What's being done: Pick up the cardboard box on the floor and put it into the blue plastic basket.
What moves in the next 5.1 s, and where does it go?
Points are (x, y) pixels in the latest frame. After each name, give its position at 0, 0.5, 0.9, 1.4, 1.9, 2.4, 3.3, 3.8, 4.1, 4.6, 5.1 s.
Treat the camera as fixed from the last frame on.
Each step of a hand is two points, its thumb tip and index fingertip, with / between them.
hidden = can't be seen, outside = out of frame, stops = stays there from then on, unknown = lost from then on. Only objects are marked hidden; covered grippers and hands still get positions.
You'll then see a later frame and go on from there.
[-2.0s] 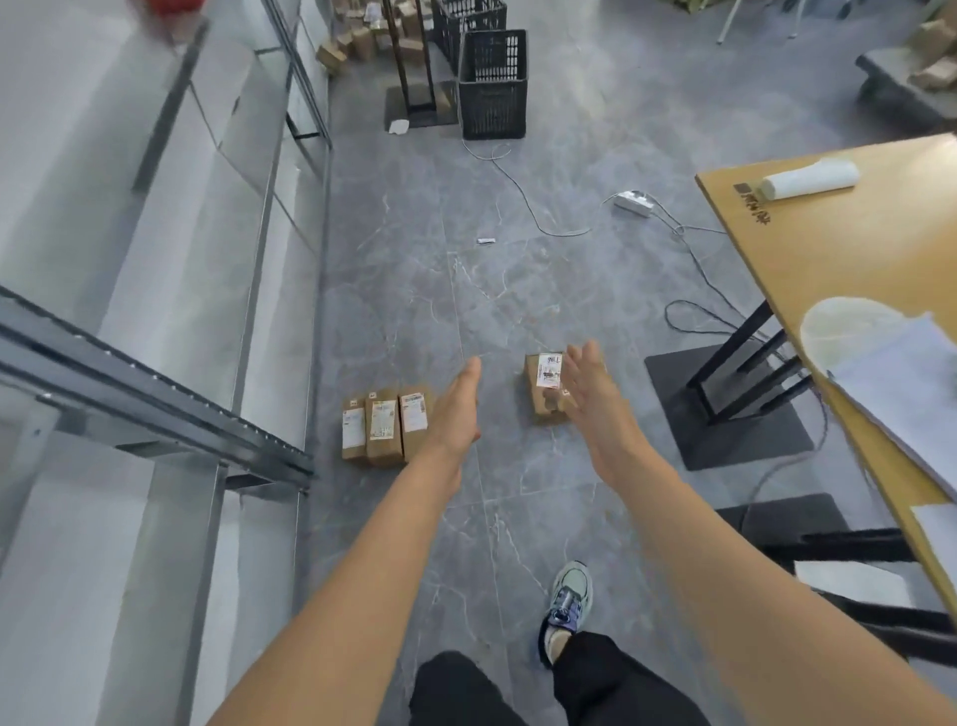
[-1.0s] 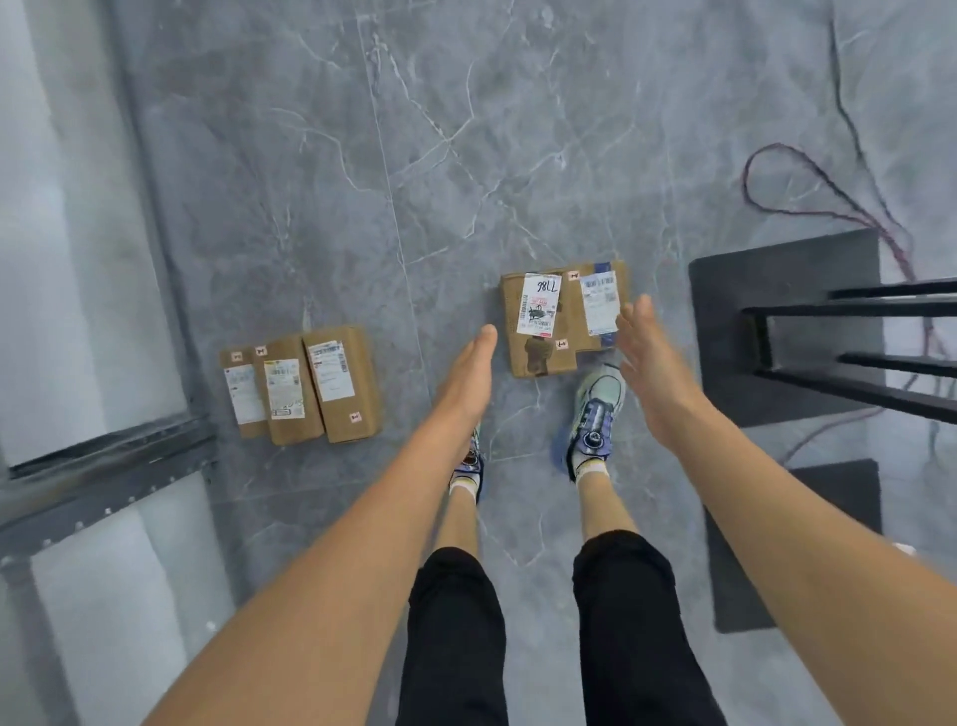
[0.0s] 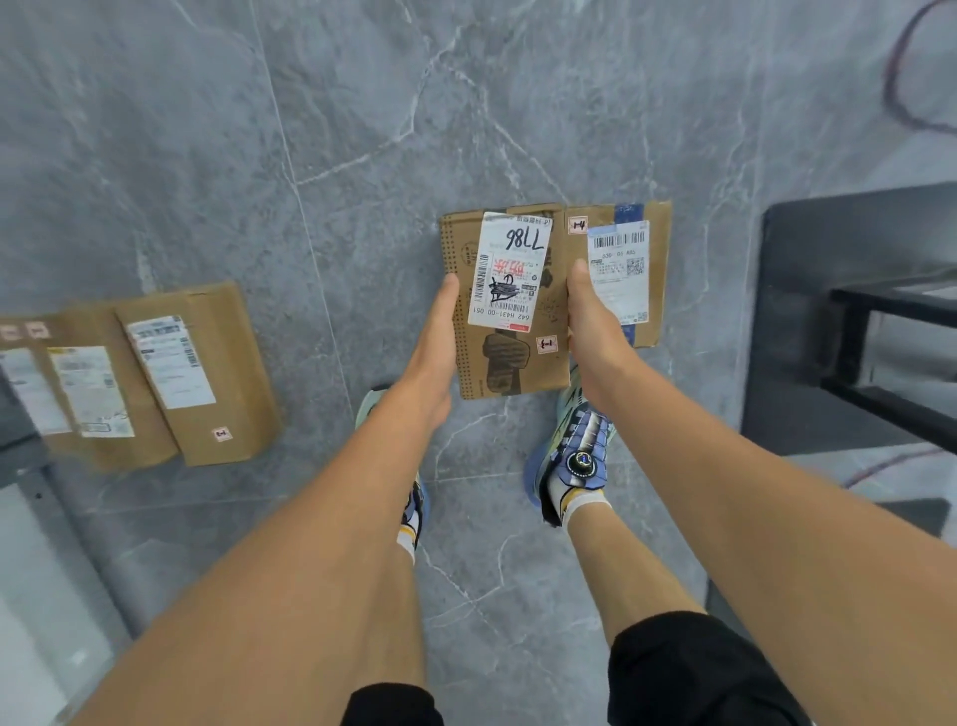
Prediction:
cardboard box marked 7786: (507, 304) (514, 23) hidden hidden hidden hidden hidden outside outside outside outside

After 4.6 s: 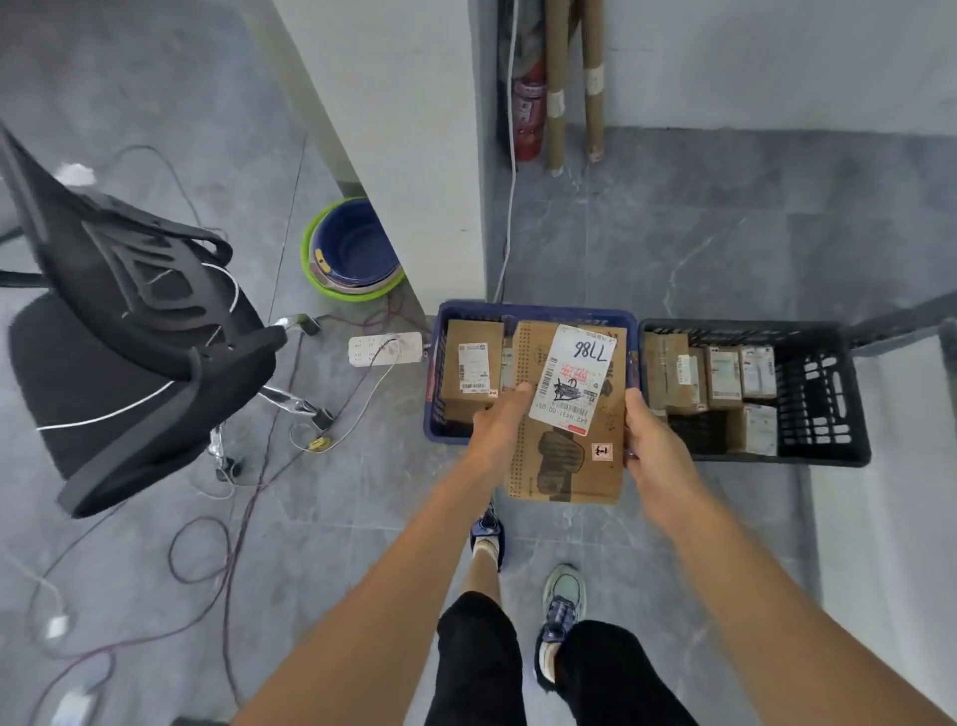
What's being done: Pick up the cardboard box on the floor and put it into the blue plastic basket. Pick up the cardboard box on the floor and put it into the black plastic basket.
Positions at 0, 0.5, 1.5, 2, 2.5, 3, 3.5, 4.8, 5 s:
cardboard box marked 7786: (567, 412) (545, 362) (526, 364) (531, 369) (531, 369) (531, 369) hidden hidden hidden
left hand: (534, 382)/(535, 391) (528, 326)/(517, 345) unknown
right hand: (629, 395)/(601, 405) (577, 348)/(563, 354) (544, 349)/(559, 352) (570, 316)/(571, 321) (755, 168)/(728, 186) outside unknown

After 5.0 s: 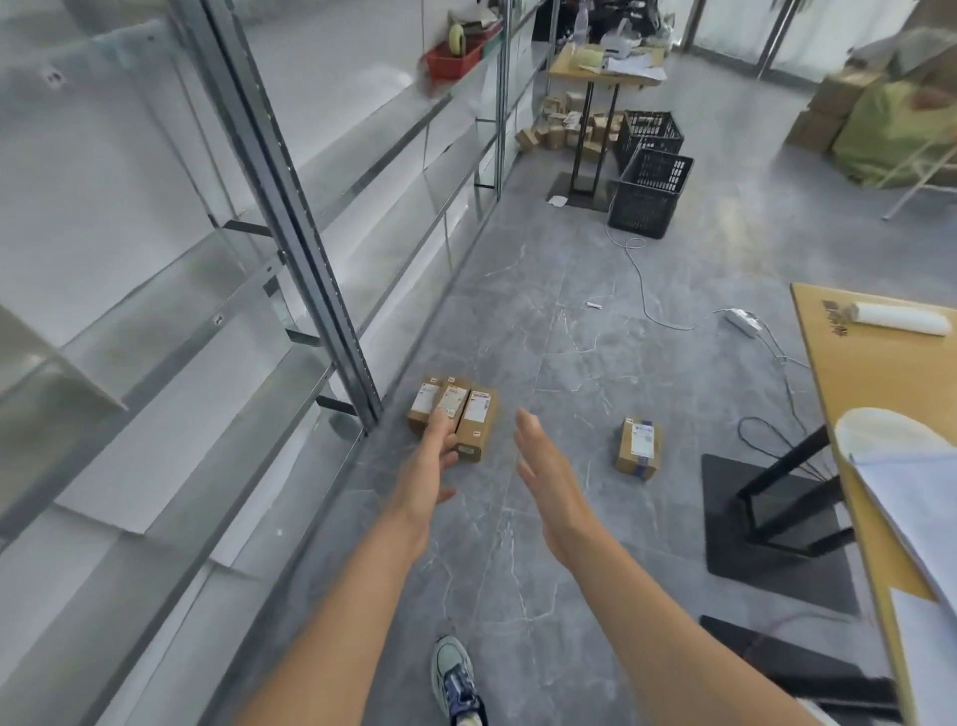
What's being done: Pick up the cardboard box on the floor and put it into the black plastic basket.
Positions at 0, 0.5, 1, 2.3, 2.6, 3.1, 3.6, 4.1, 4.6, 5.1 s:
long cardboard box with white label: (476, 422) (476, 422) (476, 422) (481, 420) (480, 421) (483, 429) (498, 364) (478, 181) (406, 8) outside
left hand: (441, 409)/(465, 419) (446, 338)/(452, 359) (475, 321)/(475, 344) (476, 399)/(471, 406) (476, 399)/(470, 404) (477, 398)/(475, 419) (479, 331)/(493, 343) (459, 151)/(480, 152) outside outside
right hand: (527, 414)/(508, 405) (518, 332)/(516, 346) (531, 315)/(529, 336) (496, 396)/(494, 408) (496, 397)/(495, 410) (498, 400)/(487, 407) (511, 339)/(498, 342) (505, 152)/(486, 153) outside outside

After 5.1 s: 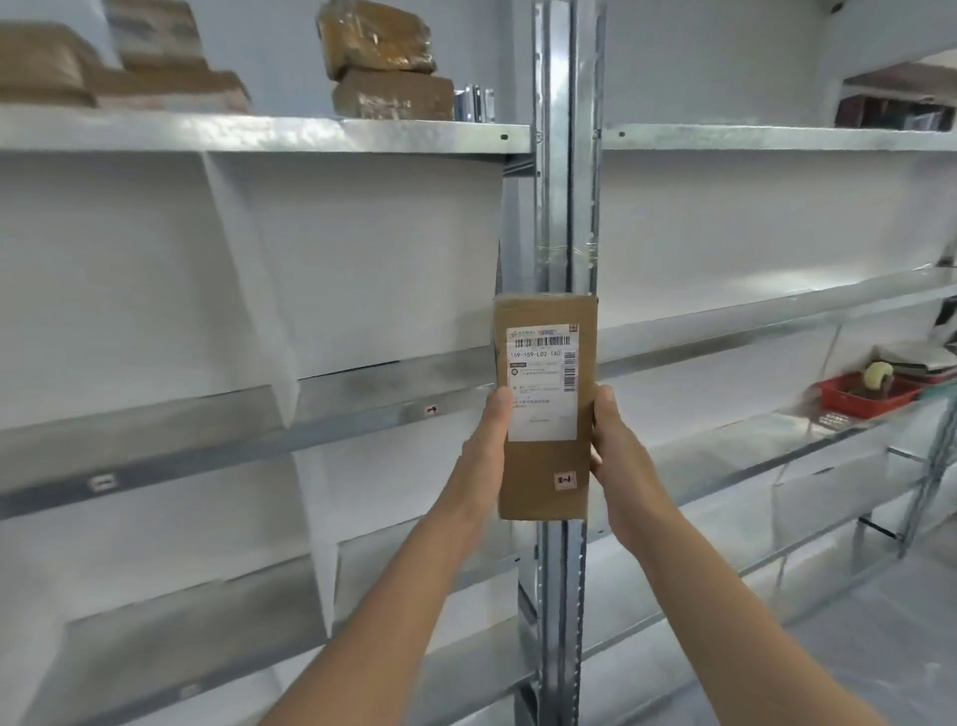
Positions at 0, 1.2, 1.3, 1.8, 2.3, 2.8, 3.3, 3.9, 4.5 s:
long cardboard box with white label: (544, 407) outside hidden hidden hidden hidden outside outside outside
left hand: (502, 393)/(542, 395) outside unknown
right hand: (605, 388)/(564, 388) outside outside unknown

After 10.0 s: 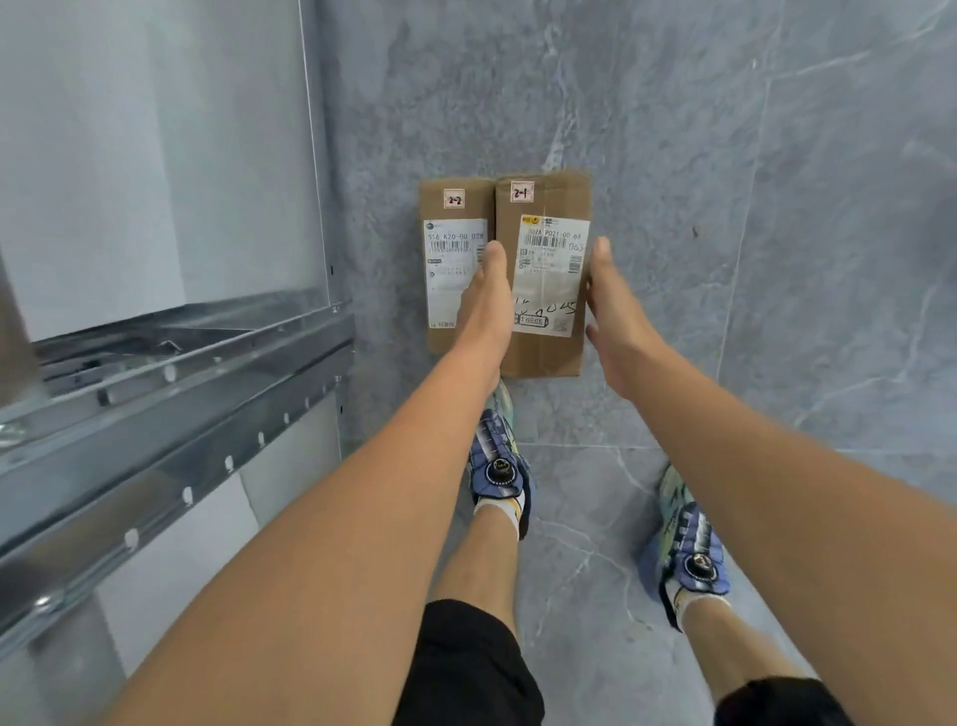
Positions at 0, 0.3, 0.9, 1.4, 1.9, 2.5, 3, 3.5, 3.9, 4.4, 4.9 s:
cardboard box with yellow-marked label: (544, 275) (552, 279) hidden hidden hidden hidden hidden hidden outside outside outside

